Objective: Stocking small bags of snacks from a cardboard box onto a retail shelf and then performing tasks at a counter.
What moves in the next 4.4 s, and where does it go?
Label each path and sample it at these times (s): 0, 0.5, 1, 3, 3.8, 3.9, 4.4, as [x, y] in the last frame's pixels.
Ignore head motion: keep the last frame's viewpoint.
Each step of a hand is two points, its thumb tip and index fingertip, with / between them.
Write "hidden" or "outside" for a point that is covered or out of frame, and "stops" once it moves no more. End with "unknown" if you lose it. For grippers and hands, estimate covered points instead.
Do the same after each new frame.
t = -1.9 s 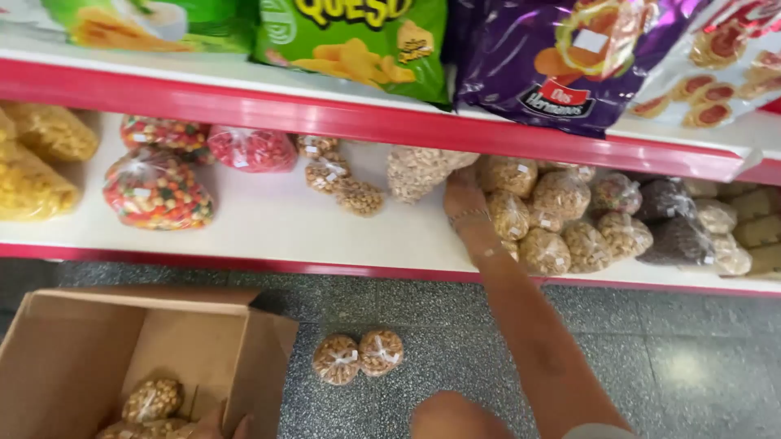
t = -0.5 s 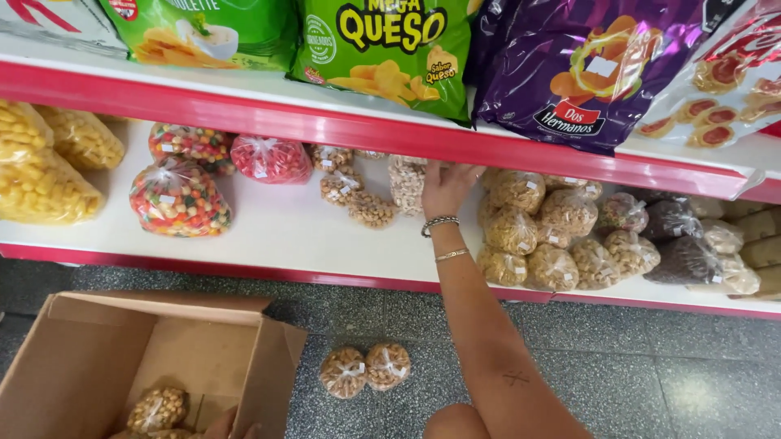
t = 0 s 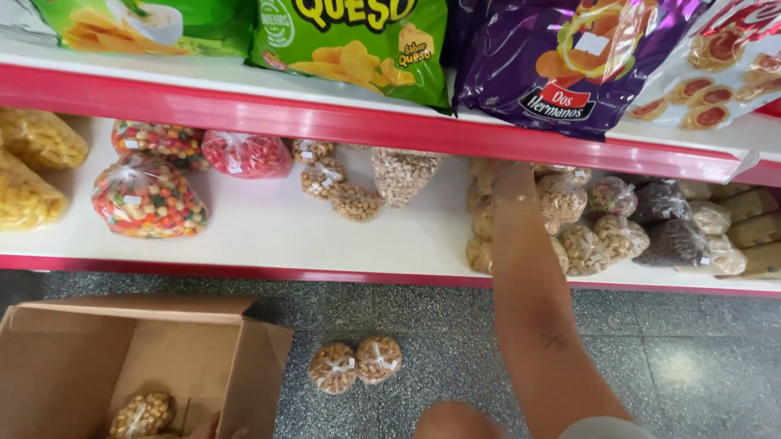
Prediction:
small bag of golden snacks: hidden hidden hidden hidden outside outside [381, 300]
right hand: [514, 95]/[550, 77] [514, 96]/[547, 75] [508, 84]/[539, 60] [419, 357]/[416, 355] [404, 354]/[395, 348] [401, 355]/[391, 346] [388, 329]/[394, 274]

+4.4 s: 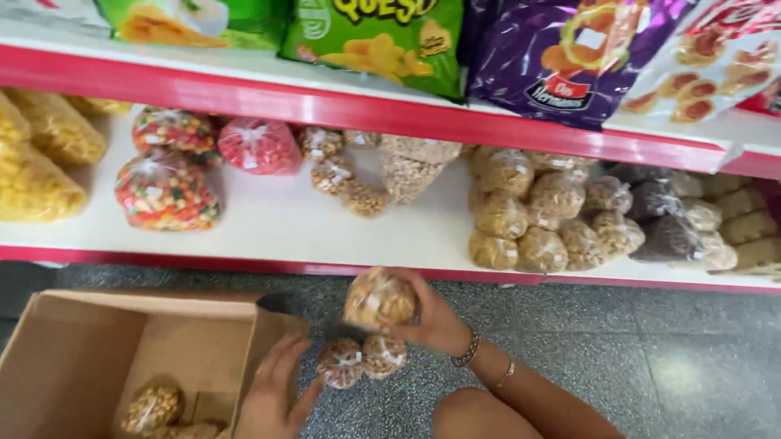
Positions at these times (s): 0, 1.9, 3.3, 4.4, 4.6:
small bag of golden snacks: [379, 300] hidden [457, 159] stops
small bag of orange-brown snacks: hidden outside [443, 210] hidden hidden
left hand: [319, 379]/[304, 342] outside [280, 376]/[270, 374] outside outside
right hand: [386, 330]/[393, 276] [412, 352]/[405, 339] [439, 227]/[450, 196] unknown

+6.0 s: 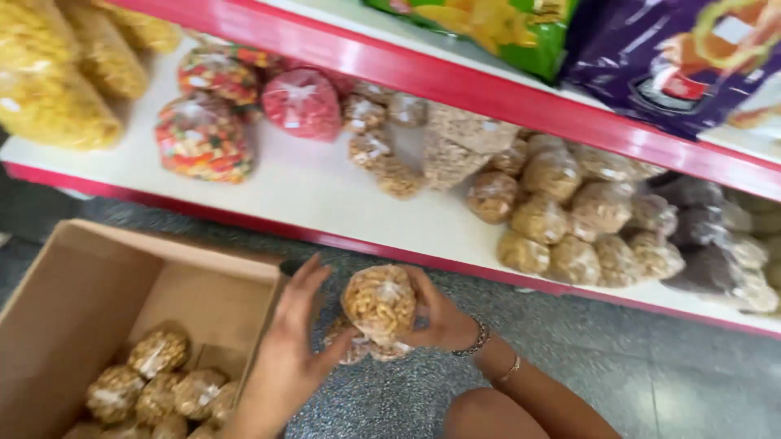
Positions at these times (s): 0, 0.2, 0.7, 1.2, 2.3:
small knotted bag of brown snacks: [345, 343] [345, 343] [345, 343] [346, 332] [463, 299]
round bag of golden snacks: [379, 302] [450, 257] [489, 228] stops
left hand: [352, 331]/[327, 270] [305, 349]/[300, 313] [293, 356]/[297, 334] [351, 344]/[358, 316] [447, 331]/[446, 260]
right hand: [398, 339]/[394, 268] [445, 291]/[478, 243] [476, 253]/[490, 218] [393, 359]/[389, 317] [461, 322]/[472, 260]

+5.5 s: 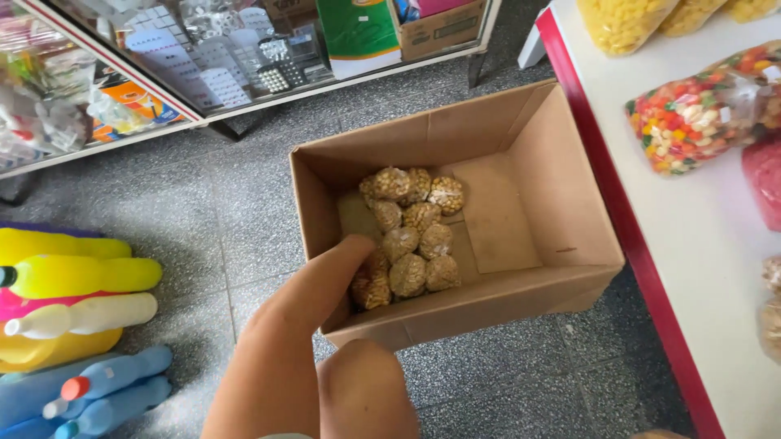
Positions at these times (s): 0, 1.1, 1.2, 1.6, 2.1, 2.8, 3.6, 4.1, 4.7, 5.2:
clear bag of golden snacks: [370, 278] [473, 332] [489, 340] outside outside outside outside stops
clear bag of golden snacks: hidden hidden hidden hidden hidden hidden hidden [366, 291] [579, 308] [729, 421]
right hand: [639, 370]/[542, 345] outside outside outside outside outside outside unknown

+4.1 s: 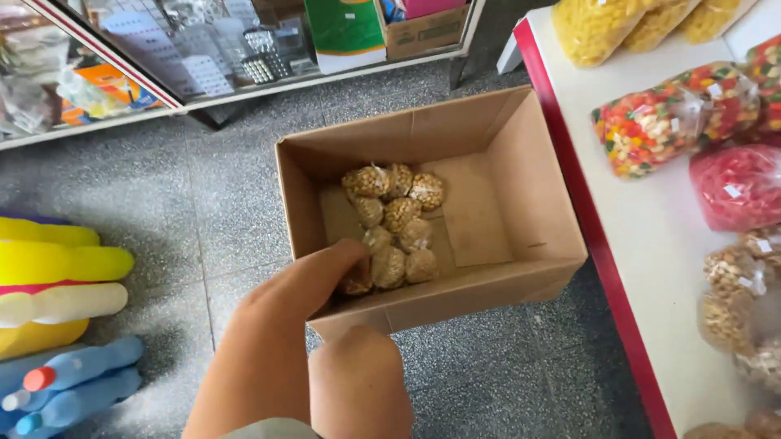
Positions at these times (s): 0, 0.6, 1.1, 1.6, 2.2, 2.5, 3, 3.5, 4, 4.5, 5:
clear bag of golden snacks: [354, 276] [559, 276] [688, 384] outside outside hidden hidden hidden hidden hidden hidden
small bag of peanuts: [727, 320] [727, 320] [727, 320] [727, 320] [727, 320] [744, 326] [705, 295] [742, 279] [769, 284] stops
small bag of pale nuts: hidden hidden hidden hidden hidden hidden hidden hidden hidden [392, 213] [525, 241]
left hand: [369, 303]/[357, 292] [543, 321]/[584, 234] [636, 395]/[702, 352] [500, 308]/[552, 270] [515, 303]/[567, 272] [524, 308]/[576, 270] [525, 305]/[578, 270] [524, 306]/[573, 271] [538, 304]/[574, 270] [401, 217]/[407, 204] [506, 251]/[523, 242]

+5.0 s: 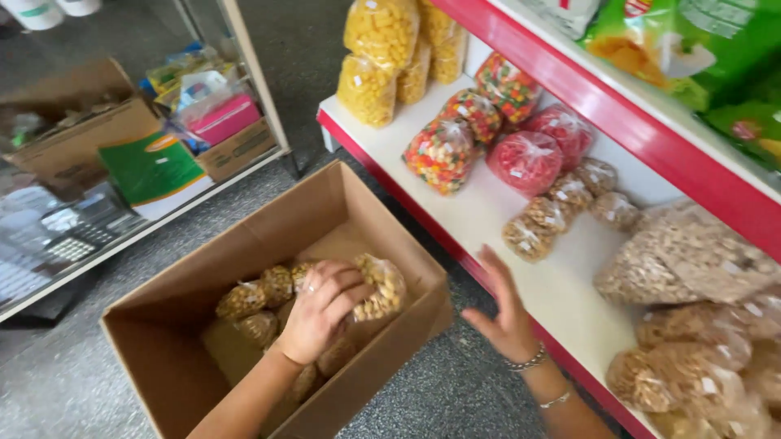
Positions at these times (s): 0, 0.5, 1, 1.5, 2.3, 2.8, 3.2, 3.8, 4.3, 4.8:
small knotted bag of peanuts: [570, 193] [570, 193] [570, 193] [570, 193] [570, 193] [570, 193] [570, 193] [570, 193] [570, 193] [542, 203]
small bag of pale nuts: [377, 288] [429, 327] [539, 212] [546, 201] [574, 184] [564, 187] [564, 187] [563, 188] [559, 254] [599, 309]
left hand: [363, 305]/[373, 290] [412, 352]/[421, 295] [397, 349]/[403, 299] [394, 348]/[402, 300] [390, 351]/[399, 302] [389, 354]/[397, 303] [392, 350]/[397, 302] [389, 347]/[400, 302] [393, 348]/[403, 304] [387, 348]/[396, 305]
right hand: [463, 313]/[478, 261] [421, 352]/[433, 295] [520, 227]/[558, 200] [528, 213]/[560, 193] [560, 191]/[584, 176] [552, 180]/[566, 168] [549, 177]/[566, 169] [553, 190]/[576, 181] [559, 255]/[584, 243] [536, 208]/[550, 201]

